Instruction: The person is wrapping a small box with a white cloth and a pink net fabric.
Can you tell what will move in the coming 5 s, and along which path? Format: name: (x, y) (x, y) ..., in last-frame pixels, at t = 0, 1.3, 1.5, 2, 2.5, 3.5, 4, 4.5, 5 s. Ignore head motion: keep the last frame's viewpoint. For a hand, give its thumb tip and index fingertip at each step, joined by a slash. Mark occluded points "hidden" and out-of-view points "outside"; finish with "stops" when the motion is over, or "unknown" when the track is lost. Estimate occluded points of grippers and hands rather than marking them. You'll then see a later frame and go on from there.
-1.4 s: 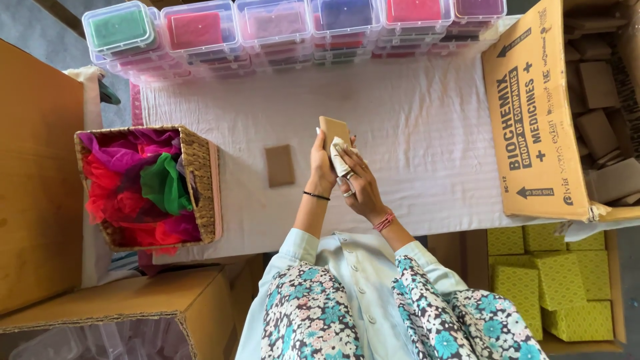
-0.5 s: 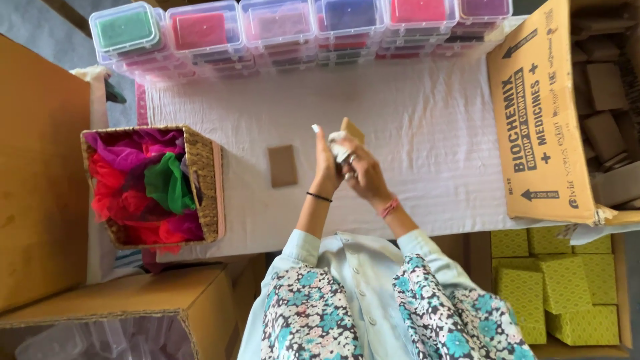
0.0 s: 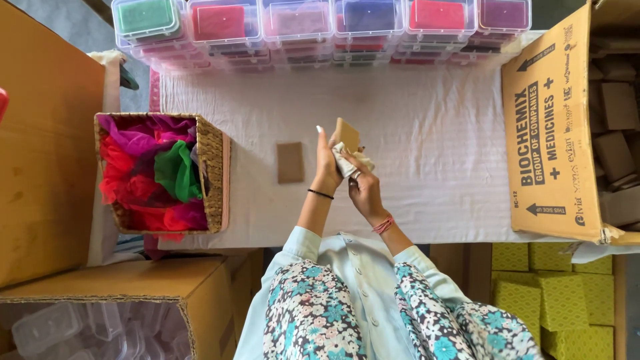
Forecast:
tan folding wallet case: (346, 137) (355, 128) (359, 145) (349, 146) (363, 157) (335, 136) (336, 118) (321, 127) (288, 154)
white wiping cloth: (348, 161) (355, 144) (374, 121) (371, 114) (364, 119) (355, 135) (348, 124) (374, 145) (378, 177)
left hand: (320, 128)/(348, 125) (345, 127)/(359, 127) (347, 128)/(368, 129) (336, 123)/(356, 119) (350, 133)/(366, 139) (322, 133)/(335, 133) (332, 124)/(351, 113) (314, 123)/(327, 122) (303, 162)/(273, 150)
right hand: (352, 174)/(343, 154) (356, 161)/(352, 142) (375, 141)/(373, 120) (359, 135)/(361, 115) (373, 129)/(367, 118) (356, 146)/(350, 144) (355, 133)/(346, 113) (377, 154)/(374, 144) (383, 176)/(379, 165)

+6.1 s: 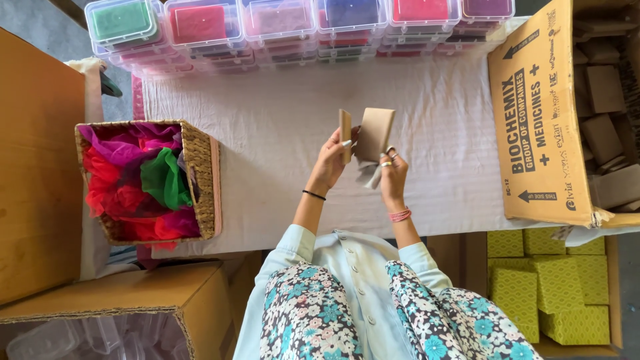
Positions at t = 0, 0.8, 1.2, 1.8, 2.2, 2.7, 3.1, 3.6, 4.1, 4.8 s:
tan folding wallet case: (375, 135) (379, 133) (373, 154) (357, 144) (350, 154) (349, 155) (356, 147) (360, 153) (351, 129) (332, 117)
flat tan card-holder insert: (345, 136) (334, 130) (339, 153) (344, 171) hidden hidden hidden hidden hidden hidden
white wiping cloth: (370, 175) (386, 178) (404, 170) (379, 107) (348, 121) (348, 123) (363, 115) (362, 115) (367, 111) (345, 132)
left hand: (348, 143)/(352, 123) (323, 127)/(339, 112) (323, 123)/(358, 129) (342, 135)/(373, 141) (336, 132)/(357, 134) (336, 129)/(355, 131) (344, 128)/(367, 135) (356, 143)/(364, 138) (348, 131)/(349, 112) (327, 125)/(338, 113)
right hand: (380, 155)/(375, 154) (405, 151)/(392, 140) (403, 131)/(404, 152) (380, 108)/(383, 98) (346, 176)/(354, 117) (341, 179)/(351, 120) (344, 172)/(362, 112) (364, 125)/(359, 119) (363, 117)/(364, 110) (345, 150)/(341, 131)

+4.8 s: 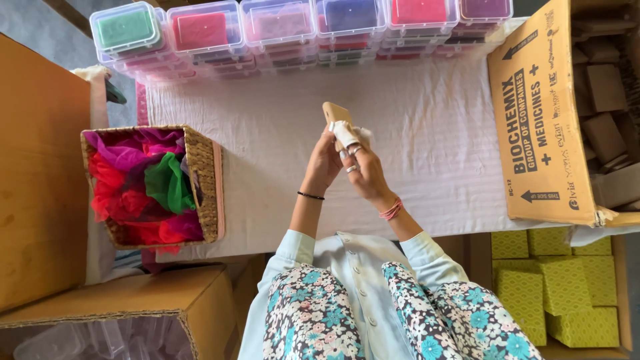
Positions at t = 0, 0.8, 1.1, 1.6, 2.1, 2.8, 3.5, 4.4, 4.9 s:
tan folding wallet case: (336, 119) (343, 130) (347, 129) (340, 129) (351, 133) (337, 129) (342, 124) (321, 142) (325, 144)
white wiping cloth: (349, 135) (364, 131) (368, 135) (368, 145) (379, 114) (350, 153) (337, 135) (350, 155) (373, 160)
left hand: (331, 127)/(341, 115) (335, 129)/(343, 118) (331, 126)/(337, 118) (330, 124)/(333, 120) (346, 127)/(343, 124) (330, 127)/(334, 112) (323, 122)/(350, 114) (300, 128)/(317, 119) (303, 129)/(315, 125)
right hand: (349, 152)/(345, 134) (357, 138)/(357, 129) (357, 140)/(361, 134) (370, 152)/(370, 145) (367, 128)/(375, 107) (352, 164)/(345, 145) (344, 144)/(338, 121) (349, 163)/(347, 146) (371, 165)/(372, 157)

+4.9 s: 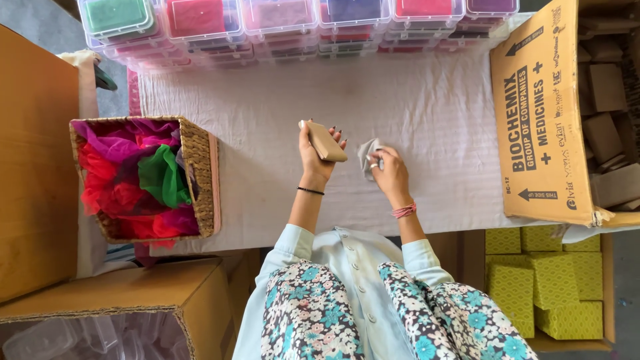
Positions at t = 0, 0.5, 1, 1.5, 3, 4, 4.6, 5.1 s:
tan folding wallet case: (324, 141) (341, 139) (348, 137) (349, 138) (315, 147) (308, 145) (306, 150) (306, 150)
left hand: (302, 125)/(314, 122) (327, 123)/(328, 111) (340, 128)/(337, 107) (342, 130)/(341, 109) (253, 228)/(247, 222) (157, 247)/(134, 246) (162, 248)/(152, 247) (150, 236)/(127, 241)
right hand: (370, 162)/(371, 154) (348, 163)/(350, 143) (353, 167)/(356, 141) (354, 170)/(359, 141) (313, 166)/(328, 139) (311, 167)/(324, 141) (311, 173)/(321, 142) (329, 188)/(338, 158)

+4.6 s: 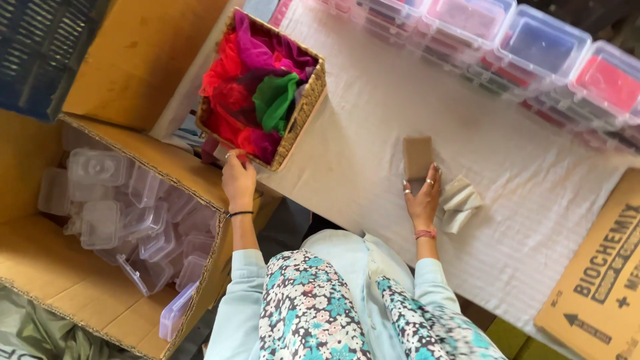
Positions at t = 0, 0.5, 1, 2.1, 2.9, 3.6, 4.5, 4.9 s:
coral-pink net fabric: (236, 150) (237, 141) (220, 120) (424, 245) (423, 239) (418, 237) (431, 233) (437, 212)
magenta net fabric: (259, 144) (259, 144) (254, 140) (425, 110) (315, 108) (261, 136) (277, 151) (277, 151)
left hand: (248, 160)/(242, 153) (249, 143)/(229, 135) (194, 126)/(200, 130) (401, 135)/(393, 101) (307, 122)/(302, 129) (265, 138)/(252, 131) (273, 134)/(257, 130) (404, 195)/(405, 186)
right hand: (404, 183)/(436, 163) (413, 207)/(441, 187) (432, 234)/(447, 218) (470, 241)/(469, 231) (455, 236)/(450, 230) (448, 232)/(444, 228) (463, 233)/(462, 218) (469, 234)/(466, 213)

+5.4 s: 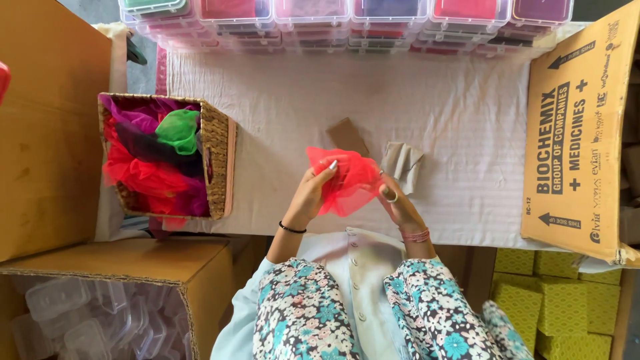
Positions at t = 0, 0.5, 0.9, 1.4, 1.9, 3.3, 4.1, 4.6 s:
coral-pink net fabric: (345, 180) (346, 160) (353, 123) (341, 125) (337, 130) (347, 172) (323, 170) (313, 165)
left hand: (332, 164)/(344, 157) (308, 138)/(319, 132) (296, 93)/(302, 75) (305, 150)/(301, 151) (313, 156)/(317, 155) (310, 146)/(317, 149) (280, 166)/(285, 164) (277, 157)/(283, 162)
right hand: (383, 187)/(357, 161) (402, 130)/(397, 125) (428, 96)/(426, 92) (388, 138)/(394, 134) (371, 158)/(370, 160) (369, 146)/(366, 139) (392, 140)/(392, 136) (325, 200)/(336, 156)

